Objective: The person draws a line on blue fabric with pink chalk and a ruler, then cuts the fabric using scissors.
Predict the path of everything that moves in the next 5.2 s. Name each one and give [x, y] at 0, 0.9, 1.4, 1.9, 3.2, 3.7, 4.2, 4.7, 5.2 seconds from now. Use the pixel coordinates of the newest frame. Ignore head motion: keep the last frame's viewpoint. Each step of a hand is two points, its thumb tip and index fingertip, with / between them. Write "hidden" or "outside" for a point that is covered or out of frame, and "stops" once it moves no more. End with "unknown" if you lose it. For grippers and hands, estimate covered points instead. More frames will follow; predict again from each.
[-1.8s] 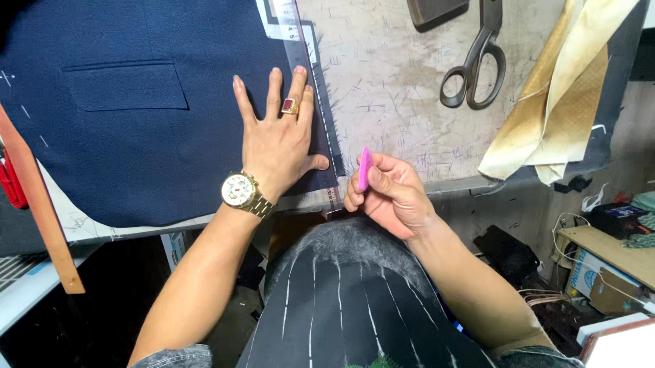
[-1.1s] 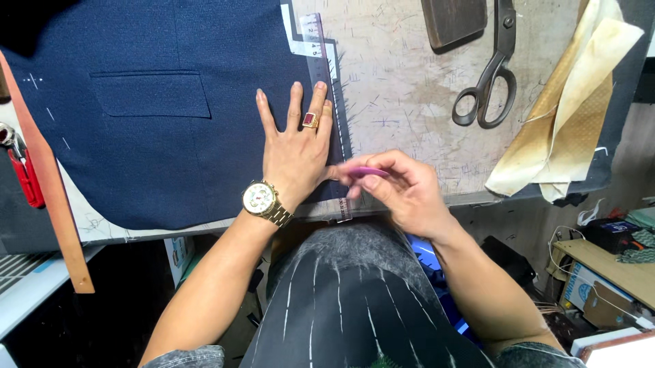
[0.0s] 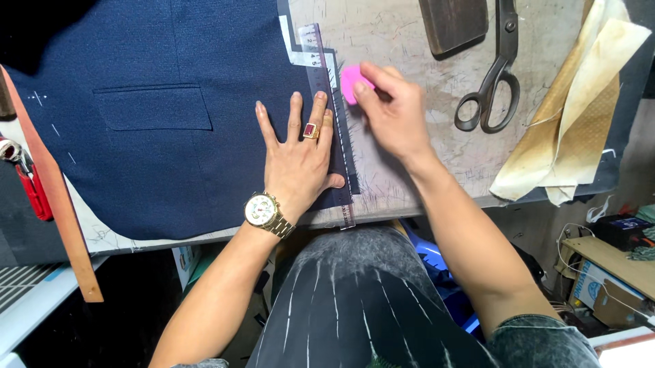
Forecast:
pink tailor's chalk: [354, 83] [336, 57] [344, 110] [353, 166] [457, 180] stops
clear plastic ruler: [329, 125] [329, 124] [331, 126] [334, 136] [415, 174] stops
large dark tailor's scissors: [499, 65] [499, 65] [499, 65] [499, 65] [501, 76] [402, 280] [378, 272] [369, 259] [366, 256]
left hand: [341, 185]/[328, 110] [341, 184]/[330, 109] [341, 186]/[328, 108] [344, 185]/[328, 107] [310, 198]/[314, 194] [331, 207]/[327, 201] [344, 209]/[344, 204] [340, 207]/[346, 207] [338, 207]/[345, 205]
right hand: [355, 83]/[355, 69] [337, 60]/[328, 60] [344, 116]/[339, 114] [356, 176]/[354, 171] [485, 109]/[488, 100] [406, 316]/[404, 325] [380, 309]/[373, 315] [364, 293]/[358, 283] [359, 290]/[357, 275]

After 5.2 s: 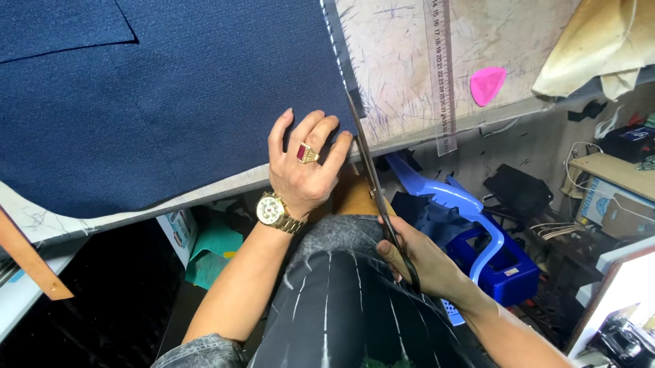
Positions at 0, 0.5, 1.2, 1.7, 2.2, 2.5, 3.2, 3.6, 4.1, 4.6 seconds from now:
large dark tailor's scissors: [380, 199] [378, 198] [378, 201] [379, 197] [377, 194] [376, 192] [373, 180] [373, 180] [372, 174] [368, 165]
right hand: [376, 241]/[371, 224] [373, 242]/[366, 230] [373, 241]/[370, 239] [375, 238]/[372, 239] [369, 234]/[369, 235] [368, 234]/[371, 239] [371, 226]/[367, 222] [367, 227]/[366, 221] [369, 224]/[365, 216] [360, 215]/[364, 205]

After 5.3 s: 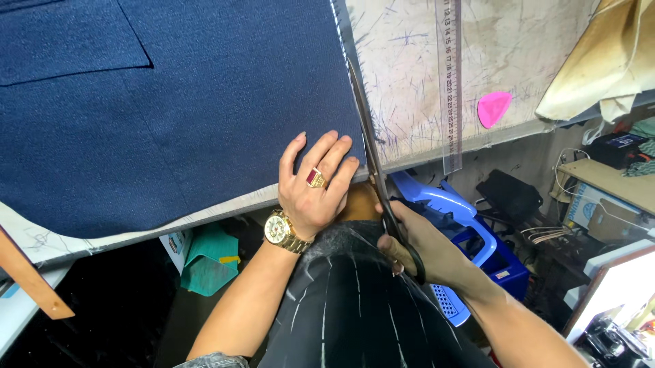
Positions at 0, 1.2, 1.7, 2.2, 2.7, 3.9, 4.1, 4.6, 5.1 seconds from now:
large dark tailor's scissors: [378, 179] [369, 152] [362, 125] [362, 122] [357, 111] [358, 100] [358, 96] [431, 74] [565, 153]
thin fabric trimming strip: hidden hidden hidden hidden hidden hidden hidden [364, 30] [462, 143]
left hand: [352, 166]/[358, 160] [347, 162]/[356, 160] [346, 165]/[351, 161] [345, 167]/[353, 158] [353, 172]/[351, 161] [351, 166]/[351, 159] [356, 164]/[352, 161] [325, 158]/[320, 158] [360, 164]/[349, 150]
right hand: [371, 239]/[368, 223] [357, 223]/[358, 203] [347, 195]/[349, 178] [344, 191]/[348, 185] [339, 179]/[344, 171] [340, 171]/[350, 169] [343, 170]/[346, 173] [369, 122]/[413, 97] [489, 204]/[529, 175]

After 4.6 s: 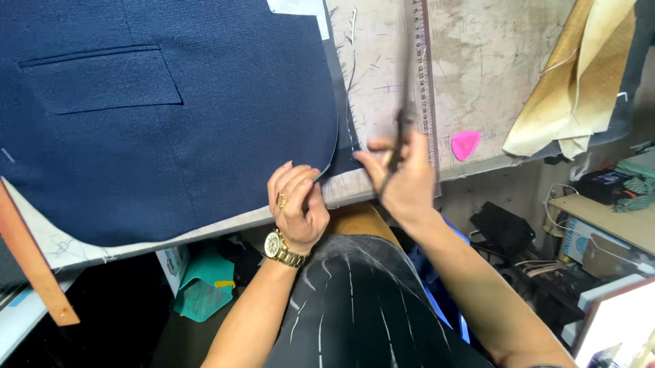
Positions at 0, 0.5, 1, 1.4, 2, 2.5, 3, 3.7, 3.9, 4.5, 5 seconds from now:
navy blue jacket fabric panel: [176, 110] [176, 110] [176, 110] [176, 110] [122, 39] [60, 55] [111, 111] [111, 111] [111, 111] [103, 58] [118, 46]
pink tailor's chalk: [465, 144] [465, 144] [465, 144] [465, 144] [465, 144] [465, 144] [457, 148] [471, 135] [474, 138] stops
clear plastic ruler: [424, 92] [424, 92] [424, 92] [424, 92] [424, 92] [424, 92] [421, 79] [394, 89] stops
large dark tailor's scissors: [404, 118] [523, 184] [611, 124] [577, 11] [561, 19] stops
thin fabric trimming strip: [351, 82] [439, 174] hidden hidden hidden hidden hidden hidden hidden hidden hidden
left hand: [317, 182]/[313, 182] [346, 188]/[337, 176] [405, 206]/[406, 205] [251, 250]/[252, 240] [63, 226]/[27, 215] [18, 223]/outside [437, 128]/[402, 107] [314, 179]/[310, 159] [217, 245]/[218, 258] [84, 261]/[91, 264] [58, 236]/[62, 236]
right hand: [356, 154]/[392, 134] [465, 229]/[498, 204] [553, 149]/[563, 152] [530, 72]/[557, 82] [386, 187]/[380, 174] [340, 210]/[337, 198] [457, 165]/[464, 137] [479, 137]/[475, 118] [481, 126]/[471, 114] [234, 258]/[226, 230] [243, 269]/[242, 248]

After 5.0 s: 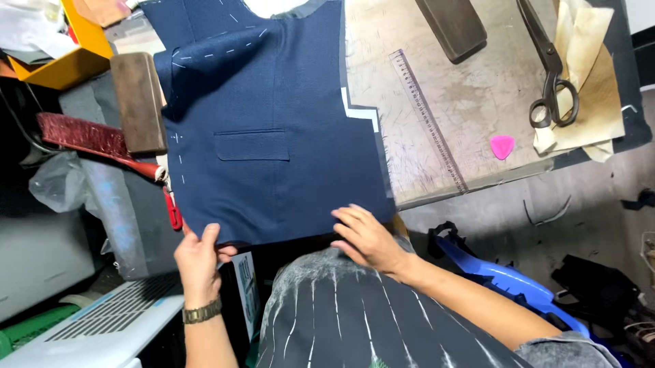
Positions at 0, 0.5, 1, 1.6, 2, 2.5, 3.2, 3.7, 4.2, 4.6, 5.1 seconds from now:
navy blue jacket fabric panel: [268, 112] [255, 135] [246, 141] [246, 141] [246, 141] [246, 141] [245, 143] [248, 135] [388, 134] [361, 132] [353, 129]
pink tailor's chalk: [501, 146] [501, 146] [501, 146] [501, 146] [492, 148] [411, 104] hidden hidden hidden hidden hidden
clear plastic ruler: [430, 123] [430, 123] [424, 109] [282, 73] [283, 67] [115, 188] [131, 228] stops
dark wooden block: [451, 22] [451, 22] [451, 22] outside outside outside outside outside outside outside outside
left hand: [215, 228]/[215, 231] [189, 259]/[192, 267] [196, 237]/[189, 225] [262, 161]/[266, 158] [323, 111]/[307, 124] [164, 240]/[154, 231] [183, 241]/[164, 235] [157, 270]/[147, 267] [172, 125]/[171, 143] [218, 112]/[210, 111] [207, 107]/[199, 118]
right hand: [333, 243]/[333, 227] [289, 181]/[295, 177] [414, 127]/[426, 117] outside [487, 160]/[494, 142] [407, 108]/[408, 120] outside outside unknown

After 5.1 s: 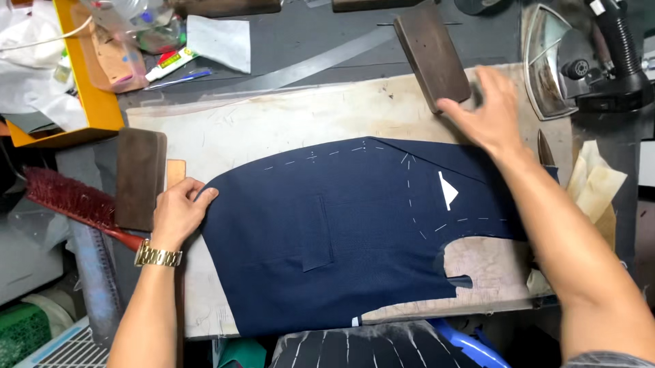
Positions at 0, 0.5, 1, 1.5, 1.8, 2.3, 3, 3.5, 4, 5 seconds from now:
navy blue jacket fabric panel: [358, 225] [354, 228] [354, 194] [342, 186] [340, 190] [345, 190] [340, 197] [335, 201] [333, 191] [352, 192]
dark wooden block: [432, 56] [404, 56] stops
left hand: [213, 190]/[202, 200] [210, 188]/[203, 198] [198, 147]/[192, 153] [225, 268]/[220, 271] [284, 286]/[280, 277] [318, 301]/[307, 293] [302, 283]/[288, 279] [301, 292]/[288, 286] [306, 265]/[308, 253] [262, 191]/[247, 173]
right hand: [434, 105]/[468, 70] [434, 123]/[437, 113] [466, 129]/[476, 113] [429, 250]/[444, 234] [442, 253]/[455, 240] [364, 305]/[361, 296] [310, 295]/[309, 285] [373, 280]/[382, 272] [385, 265]/[383, 260] [479, 140]/[481, 129]

